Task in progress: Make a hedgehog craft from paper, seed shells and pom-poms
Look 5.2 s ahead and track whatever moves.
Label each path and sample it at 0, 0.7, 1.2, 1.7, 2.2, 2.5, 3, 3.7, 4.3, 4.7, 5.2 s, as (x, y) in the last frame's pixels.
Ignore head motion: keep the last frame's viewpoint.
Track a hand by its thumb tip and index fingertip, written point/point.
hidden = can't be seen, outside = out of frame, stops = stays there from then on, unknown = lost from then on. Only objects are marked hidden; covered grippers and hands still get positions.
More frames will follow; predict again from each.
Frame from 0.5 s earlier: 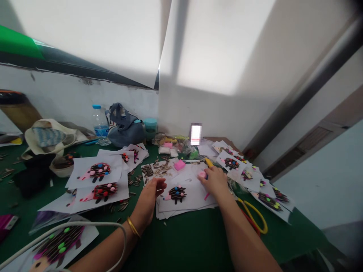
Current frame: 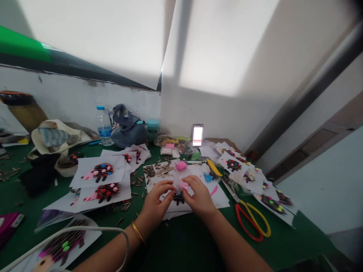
light pink clay in clear plastic bag: (184, 185) (179, 191) (180, 194) (178, 196) (180, 193) (180, 192) (179, 193) (184, 194) (191, 188) (199, 176) (203, 178)
left hand: (174, 192)/(175, 189) (175, 193)/(177, 190) (175, 193)/(176, 195) (177, 197)/(178, 196) (177, 195)/(178, 195) (178, 195)/(178, 195) (175, 194)/(177, 192) (176, 197)/(179, 199) (175, 192)/(176, 192) (174, 188)/(171, 188) (177, 192)/(176, 194)
right hand: (184, 189)/(181, 181) (181, 193)/(175, 184) (176, 199)/(177, 192) (179, 198)/(175, 198) (181, 194)/(179, 194) (180, 195)/(178, 194) (180, 194)/(178, 192) (184, 197)/(179, 195) (190, 189)/(187, 187) (200, 178)/(197, 172) (186, 189)/(181, 181)

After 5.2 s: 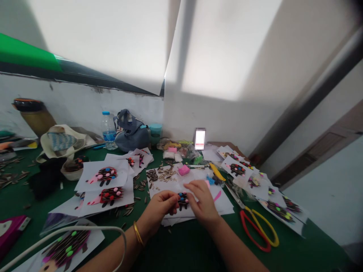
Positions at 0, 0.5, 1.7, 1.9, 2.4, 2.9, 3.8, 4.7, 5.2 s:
left hand: (180, 197)/(179, 199) (165, 186)/(184, 190) (147, 181)/(174, 178) (150, 181)/(174, 179) (147, 181)/(171, 178) (144, 179)/(167, 176) (162, 183)/(170, 182) (168, 201)/(173, 195) (169, 201)/(173, 194)
right hand: (189, 194)/(184, 186) (179, 203)/(172, 198) (164, 238)/(160, 200) (163, 242)/(159, 201) (162, 241)/(156, 206) (160, 245)/(156, 205) (189, 191)/(186, 191) (193, 198)/(191, 198) (192, 198)/(189, 198)

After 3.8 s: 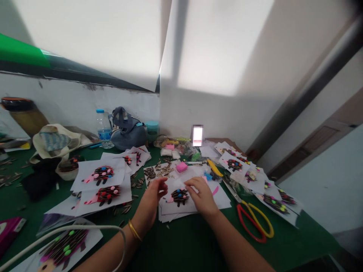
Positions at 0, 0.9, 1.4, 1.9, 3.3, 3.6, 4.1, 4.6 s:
light pink clay in clear plastic bag: (204, 178) (204, 178) (204, 178) (204, 178) (206, 180) (197, 184) (192, 191) (190, 193)
left hand: (159, 180)/(167, 179) (166, 198)/(170, 192) (167, 198)/(170, 192) (168, 198)/(170, 192) (169, 196)/(171, 191) (174, 194)/(176, 189) (175, 193)/(175, 189) (180, 197)/(180, 195)
right hand: (186, 188)/(183, 188) (190, 195)/(188, 194) (189, 195)/(187, 194) (189, 193)/(186, 195) (203, 183)/(201, 177) (192, 187)/(189, 179) (185, 194)/(182, 188) (182, 195)/(179, 193)

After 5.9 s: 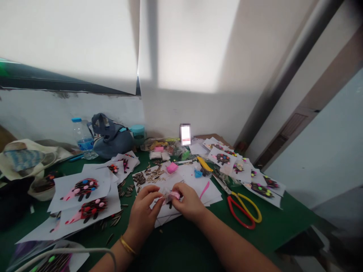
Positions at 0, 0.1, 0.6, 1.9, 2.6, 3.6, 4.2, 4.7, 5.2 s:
light pink clay in clear plastic bag: (174, 195) (174, 195) (174, 193) (181, 184) (174, 193) (171, 201) (172, 201) (173, 199) (173, 192)
left hand: (162, 198)/(164, 196) (162, 197)/(165, 192) (161, 194)/(162, 190) (161, 194)/(161, 188) (165, 197)/(166, 196) (166, 201)/(167, 206) (168, 201)/(167, 208) (165, 198)/(165, 201) (158, 190)/(159, 193)
right hand: (174, 198)/(173, 195) (174, 196)/(174, 194) (173, 195)/(173, 192) (180, 187)/(180, 183) (175, 192)/(172, 195) (174, 204)/(170, 202) (172, 201)/(171, 201) (174, 200)/(174, 199) (172, 198)/(169, 190)

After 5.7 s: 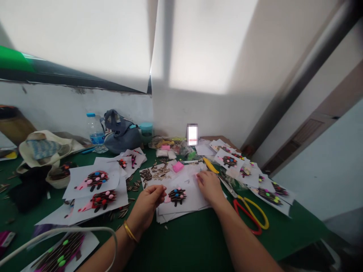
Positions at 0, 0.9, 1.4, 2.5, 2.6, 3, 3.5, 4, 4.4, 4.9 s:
left hand: (165, 186)/(165, 189) (171, 192)/(172, 195) (171, 191)/(173, 194) (167, 191)/(168, 188) (165, 190)/(167, 188) (166, 190)/(167, 194) stops
right hand: (199, 177)/(197, 176) (175, 197)/(168, 191) (188, 185)/(182, 180) (187, 187)/(183, 185) (187, 189)/(183, 187) (186, 191)/(183, 190) (187, 190)/(184, 191) (187, 190)/(183, 190) (186, 189)/(182, 191) (184, 189)/(180, 191)

